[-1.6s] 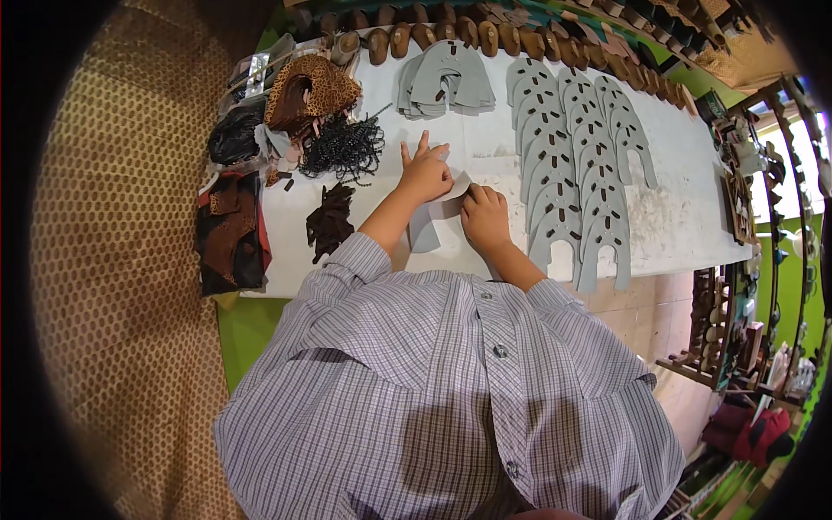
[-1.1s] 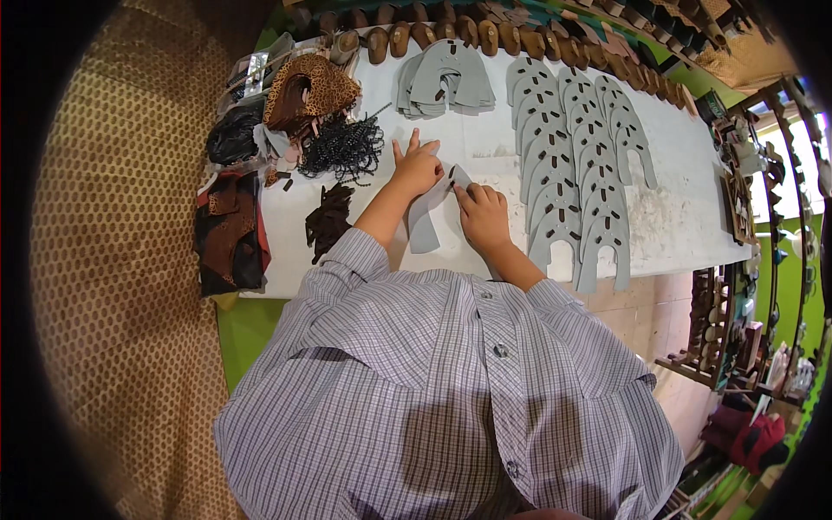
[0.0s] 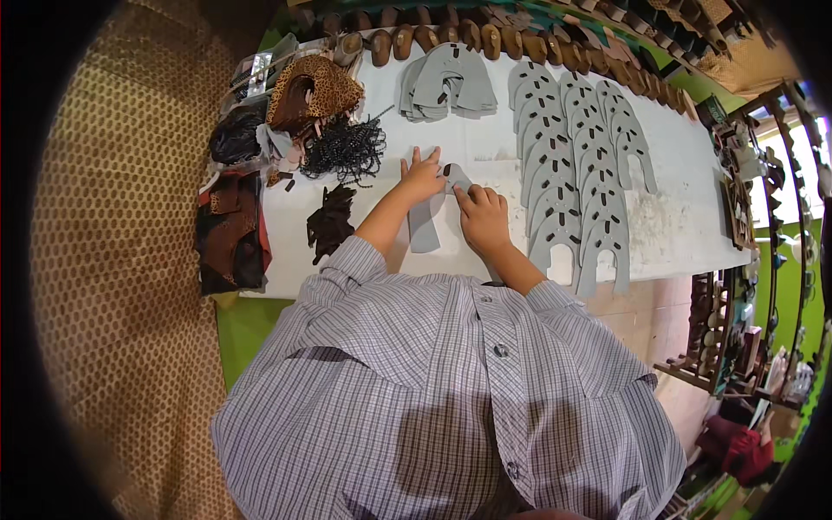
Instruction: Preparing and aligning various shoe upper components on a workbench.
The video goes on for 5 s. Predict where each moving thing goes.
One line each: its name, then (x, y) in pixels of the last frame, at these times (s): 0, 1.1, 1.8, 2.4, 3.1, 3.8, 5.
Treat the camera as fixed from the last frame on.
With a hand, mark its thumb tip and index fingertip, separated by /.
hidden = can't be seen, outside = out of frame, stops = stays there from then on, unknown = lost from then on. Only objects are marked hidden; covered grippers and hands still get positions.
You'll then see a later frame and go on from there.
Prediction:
small dark brown strip: hidden hidden (338, 193) (392, 184) (431, 187) stops
left hand: (445, 185)/(437, 163) (435, 218)/(431, 190) (337, 200)/(338, 193) (392, 191)/(387, 185) (426, 190)/(422, 188) (429, 205)/(432, 195) (440, 219)/(434, 193)
right hand: (465, 206)/(460, 189) (467, 207)/(476, 183) (457, 202)/(455, 182) (441, 178)/(438, 171) (458, 176)/(457, 163) (446, 181)/(446, 162) (445, 173)/(443, 179)

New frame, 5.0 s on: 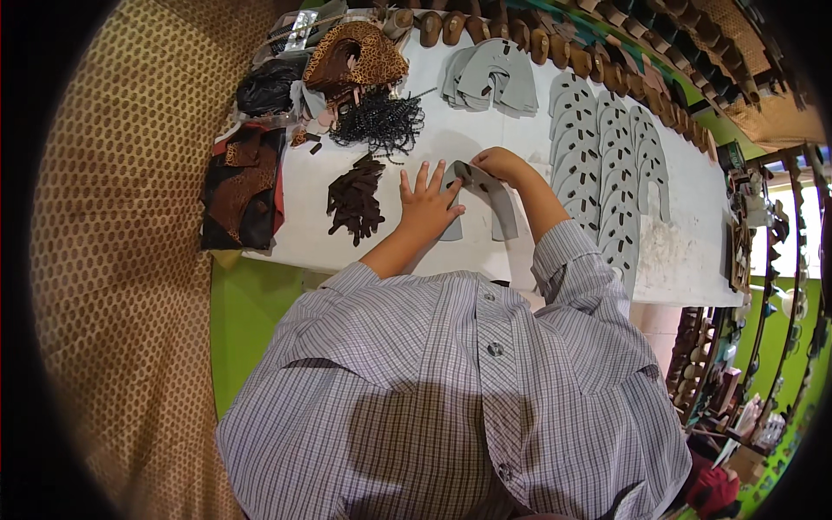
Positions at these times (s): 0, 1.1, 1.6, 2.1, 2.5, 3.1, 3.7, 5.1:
grey U-shaped shoe upper piece: (469, 174) (464, 179) (473, 176) (473, 170) (473, 170) (473, 170) (474, 171) (667, 212)
left hand: (462, 209)/(460, 182) (461, 208)/(452, 175) (460, 208)/(452, 173) (461, 209)/(463, 181) (459, 209)/(460, 181) (455, 209)/(443, 177) (439, 245)/(437, 232) (658, 179)/(654, 177)
right hand: (474, 165)/(470, 170) (469, 175)/(468, 173) (478, 171)/(474, 170) (483, 147)/(485, 145) (475, 196)/(473, 183) (485, 197)/(504, 173) (499, 245)/(498, 229) (696, 206)/(696, 202)

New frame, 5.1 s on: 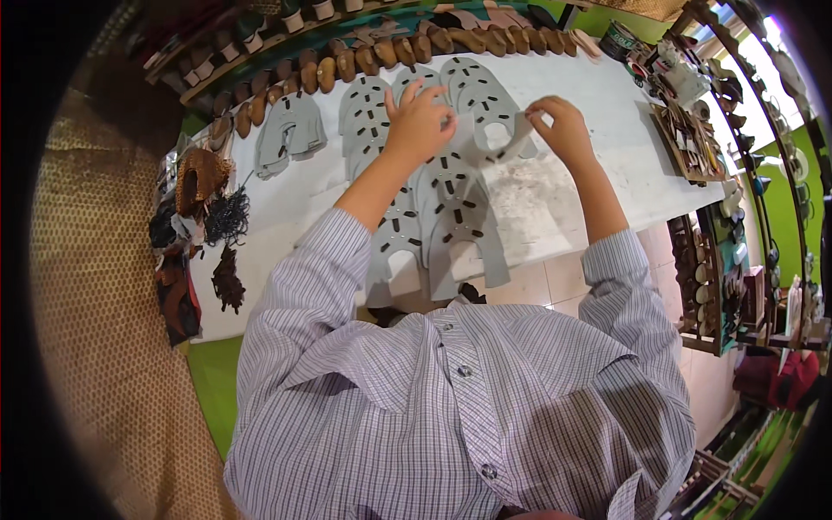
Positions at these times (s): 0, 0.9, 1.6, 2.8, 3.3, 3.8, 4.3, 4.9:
grey U-shaped shoe upper piece: (491, 151) (499, 133) stops
grey U-shaped shoe upper piece: (290, 110) (290, 110) (290, 110) (290, 110) (290, 112) (266, 173) (282, 223) (291, 222)
left hand: (449, 125)/(445, 126) (489, 188)/(486, 186) (489, 210)/(480, 179) (273, 165)/(276, 155) (275, 160)/(279, 156) (255, 192)/(258, 184) (295, 280)/(289, 258) unknown
right hand: (530, 120)/(530, 115) (539, 176)/(539, 172) (513, 189)/(518, 160) (330, 180)/(330, 169) (330, 147)/(324, 144) (309, 165)/(307, 162) (326, 255)/(324, 240) (320, 279)/(321, 245)

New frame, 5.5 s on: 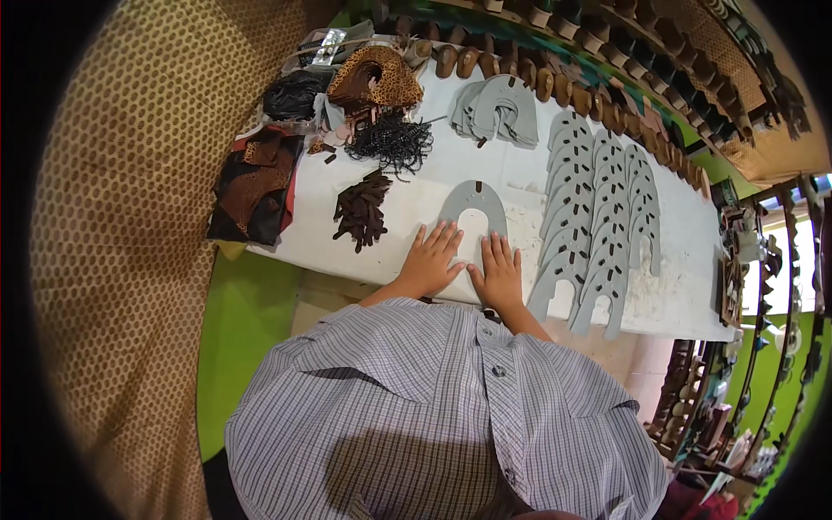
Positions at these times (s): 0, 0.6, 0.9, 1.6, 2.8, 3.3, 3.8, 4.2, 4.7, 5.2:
small dark brown strip: hidden hidden hidden hidden (405, 219) (477, 252) (492, 227) (491, 205) stops
left hand: (461, 265)/(460, 232) (452, 295)/(457, 246) (449, 296)/(456, 246) (448, 293)/(455, 246) (398, 227)/(396, 227) (472, 263)/(471, 260) (456, 229)/(452, 216) (458, 211)/(448, 187) (468, 200)/(457, 191) (475, 205)/(465, 193)
right hand: (471, 267)/(487, 239) (465, 281)/(487, 246) (454, 301)/(476, 252) (457, 297)/(476, 250) unknown

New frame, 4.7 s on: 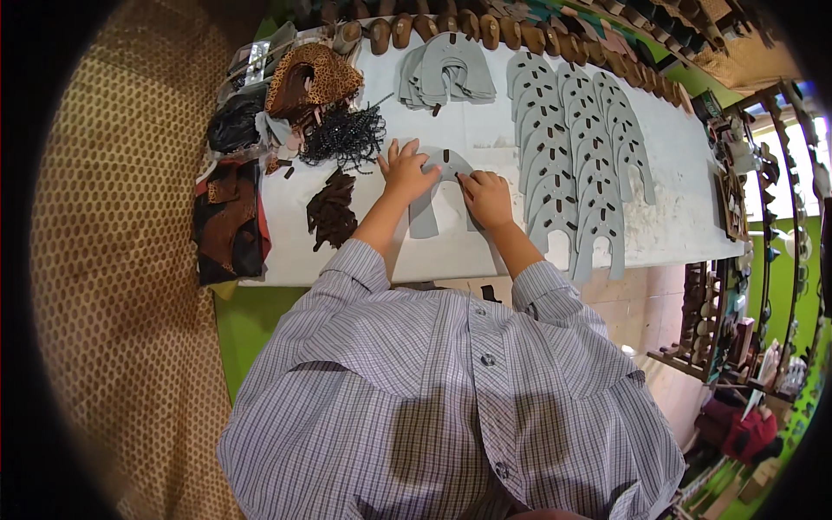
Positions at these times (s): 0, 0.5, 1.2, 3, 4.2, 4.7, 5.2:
left hand: (437, 171)/(424, 165) (446, 174)/(433, 164) (451, 182)/(443, 168) (453, 175)/(445, 176) unknown

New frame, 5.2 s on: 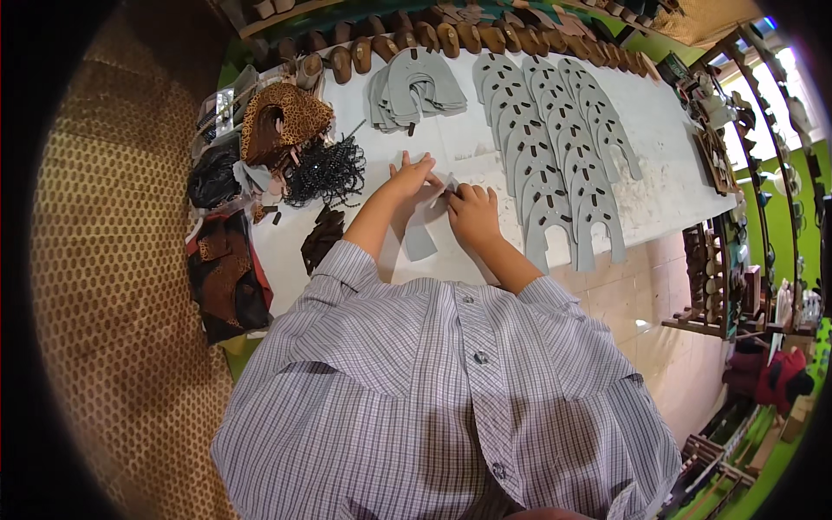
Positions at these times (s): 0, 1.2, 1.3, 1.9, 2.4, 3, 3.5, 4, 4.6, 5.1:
left hand: (441, 171)/(437, 172) (437, 197)/(434, 196) (438, 198)/(435, 196) (441, 185)/(434, 183) (436, 185)/(422, 158) (435, 183)/(422, 155) (440, 183)/(425, 171) (440, 182)/(428, 175) (436, 190)/(433, 188) (437, 192)/(432, 192)

